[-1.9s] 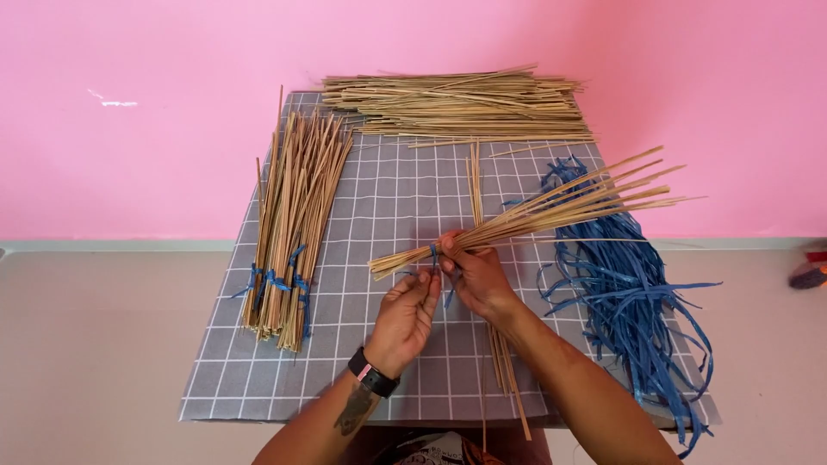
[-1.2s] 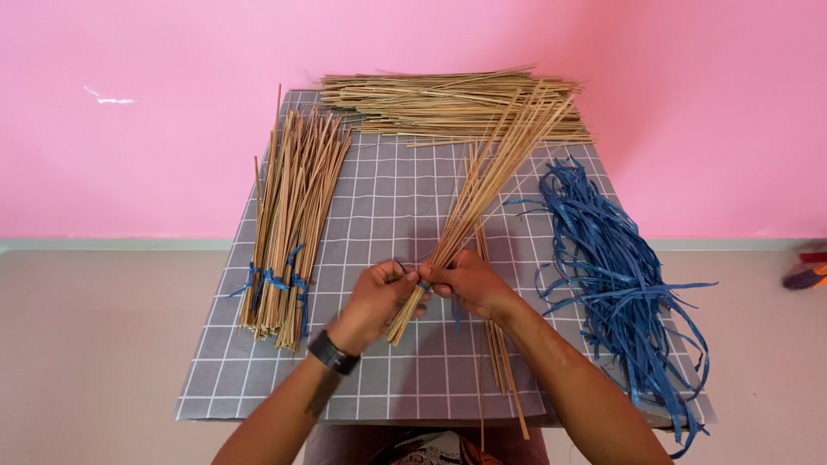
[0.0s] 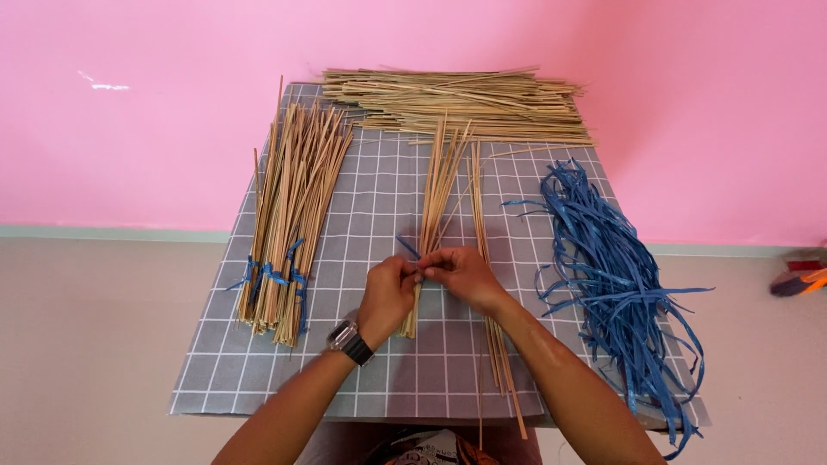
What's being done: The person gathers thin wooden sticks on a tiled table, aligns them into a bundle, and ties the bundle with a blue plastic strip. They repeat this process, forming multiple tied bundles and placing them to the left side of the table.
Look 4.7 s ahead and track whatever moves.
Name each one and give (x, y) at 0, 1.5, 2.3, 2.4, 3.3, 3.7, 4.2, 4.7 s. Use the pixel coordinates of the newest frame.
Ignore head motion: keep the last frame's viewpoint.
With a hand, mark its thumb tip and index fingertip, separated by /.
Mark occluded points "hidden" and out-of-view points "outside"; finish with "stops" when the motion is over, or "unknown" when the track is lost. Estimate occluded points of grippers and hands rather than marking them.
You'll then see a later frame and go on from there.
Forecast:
bundle of wooden sticks: (430, 222) (448, 222) (429, 226) (430, 225) (430, 225) (427, 225) stops
blue plastic strip: (412, 254) (434, 269) (434, 285) (434, 286) (427, 280) (422, 278) (420, 274) (415, 278)
left hand: (416, 274)/(414, 277) (433, 271)/(406, 245) (427, 278)/(415, 258) (427, 279)/(417, 258) (423, 272)/(433, 262) (417, 272)/(417, 272) (409, 269)/(413, 269) (399, 259)/(404, 261)
right hand: (424, 275)/(416, 263) (431, 256)/(428, 257) (431, 279)/(429, 279) (432, 279)/(429, 277) (430, 271)/(429, 271) (430, 273)/(429, 275) (437, 274)/(435, 274) (428, 282)/(427, 281)

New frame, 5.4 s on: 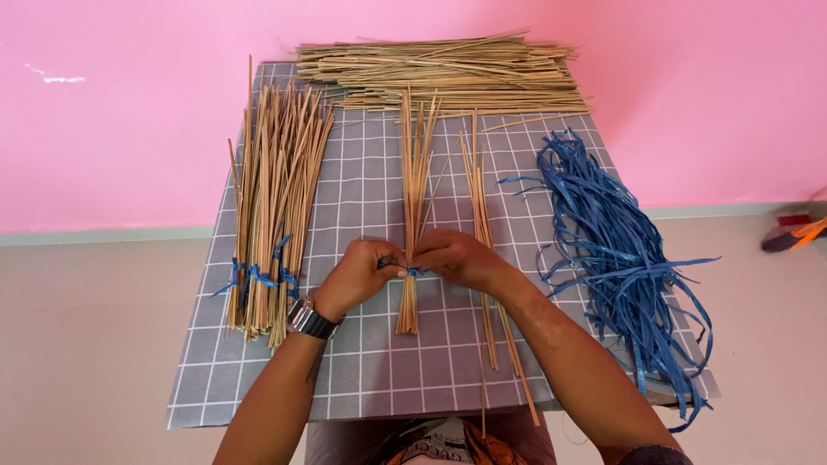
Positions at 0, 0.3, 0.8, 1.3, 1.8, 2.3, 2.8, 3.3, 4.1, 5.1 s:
left hand: (410, 271)/(408, 266) (406, 271)/(404, 268) (401, 261)/(398, 266) (399, 266)/(399, 263) (406, 269)/(389, 230) (410, 262)/(410, 252) (406, 261)/(417, 256) (410, 262)/(419, 266) (405, 260)/(414, 248) (413, 266)/(418, 259)
right hand: (422, 265)/(411, 265) (421, 265)/(410, 268) (427, 265)/(412, 273) (433, 265)/(414, 272) (421, 266)/(413, 271) (424, 263)/(413, 265) (418, 258)/(415, 260) (416, 253)/(414, 258) (410, 253)/(411, 255) (417, 264)/(410, 244)

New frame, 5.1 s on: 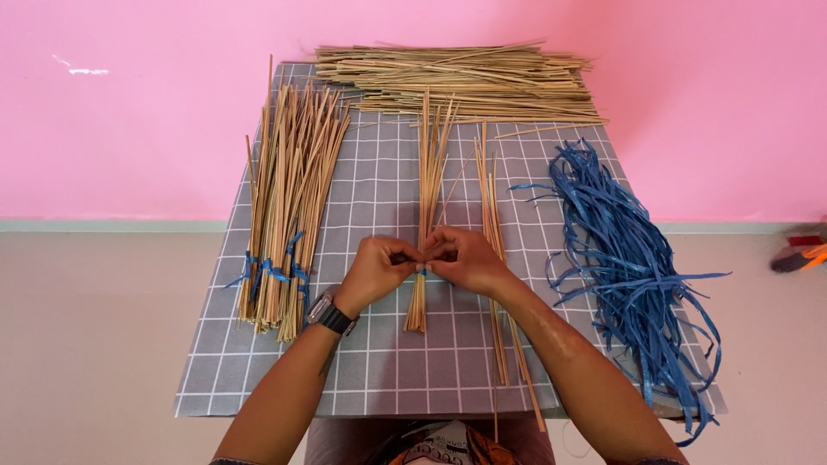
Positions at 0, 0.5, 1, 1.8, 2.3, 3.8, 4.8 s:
right hand: (428, 266)/(421, 246) (428, 266)/(423, 241) (427, 267)/(421, 263) (431, 264)/(430, 271) (429, 265)/(429, 268) (436, 257)/(429, 249) (437, 266)/(428, 262)

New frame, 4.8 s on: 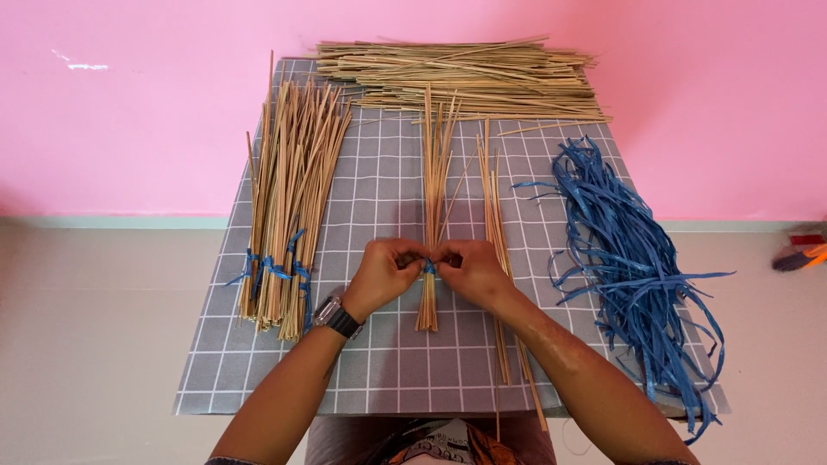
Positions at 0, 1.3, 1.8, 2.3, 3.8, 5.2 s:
left hand: (425, 261)/(432, 255) (422, 261)/(420, 267) (422, 261)/(420, 268) (421, 259)/(421, 262) (423, 265)/(419, 269) (418, 263)/(414, 269)
right hand: (439, 265)/(430, 261) (435, 276)/(432, 275) (438, 263)/(426, 257) (434, 264)/(434, 263) (434, 269)/(428, 266) (426, 277)/(427, 275)

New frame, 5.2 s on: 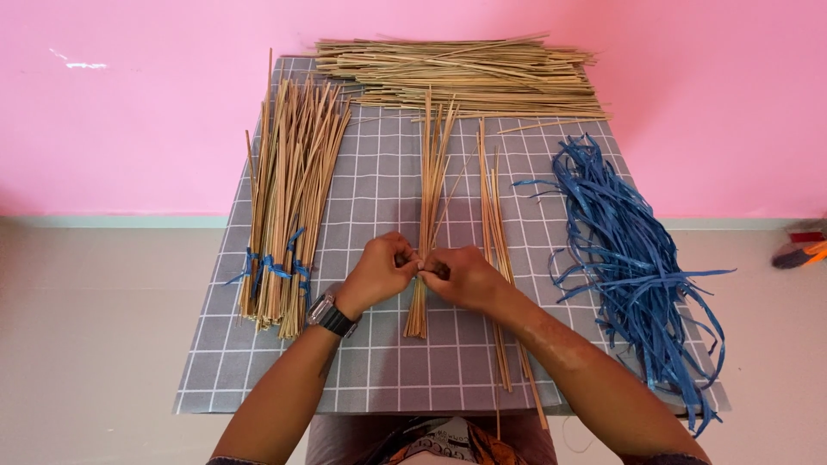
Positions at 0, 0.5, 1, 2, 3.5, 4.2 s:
bundle of wooden sticks: (429, 212) (428, 212) (427, 213) (429, 216) (350, 269) (336, 303)
blue plastic strip: (420, 274) (419, 274) (418, 273) (419, 278) hidden (252, 432)
single wooden stick: hidden hidden hidden hidden (419, 57) (379, 99)
left hand: (418, 261)/(414, 268) (417, 262)/(414, 267) (413, 256)/(409, 262) (419, 266)/(417, 269) (333, 312)/(339, 270) (272, 396)/(297, 354)
right hand: (426, 276)/(427, 273) (428, 280)/(430, 277) (431, 281)/(433, 282) (427, 283)/(439, 290) (463, 232)/(457, 234) (467, 216)/(458, 213)

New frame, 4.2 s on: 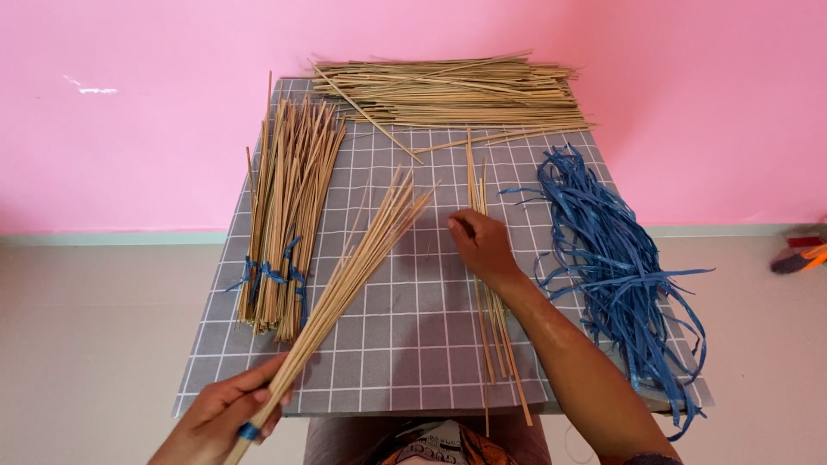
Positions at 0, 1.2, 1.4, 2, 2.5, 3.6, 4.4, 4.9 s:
bundle of wooden sticks: (329, 307) (247, 208) (264, 214) (274, 210) (270, 215) (272, 207) stops
blue plastic strip: (248, 431) hidden hidden hidden (260, 280) (254, 260) stops
small bunch of loose sticks: (486, 284) (488, 272) (488, 273) (489, 273) (488, 272) (499, 277) (518, 257) (519, 243)
single wooden stick: (368, 115) (368, 115) (368, 115) (368, 115) (368, 115) (368, 115) (402, 103) hidden
left hand: (268, 395)/(292, 356) (239, 262)/(232, 231) (263, 245)/(255, 225) (315, 255)/(261, 204) (309, 253)/(257, 204) (416, 206)/(423, 204) (423, 109)/(425, 112) (508, 132)/(525, 118)
right hand: (453, 222)/(445, 219) (484, 201)/(477, 200) (483, 201)/(475, 201) (487, 199)/(479, 197) (492, 197)/(484, 198) (482, 231)/(489, 235) (522, 221)/(511, 225) (505, 224)/(512, 239)

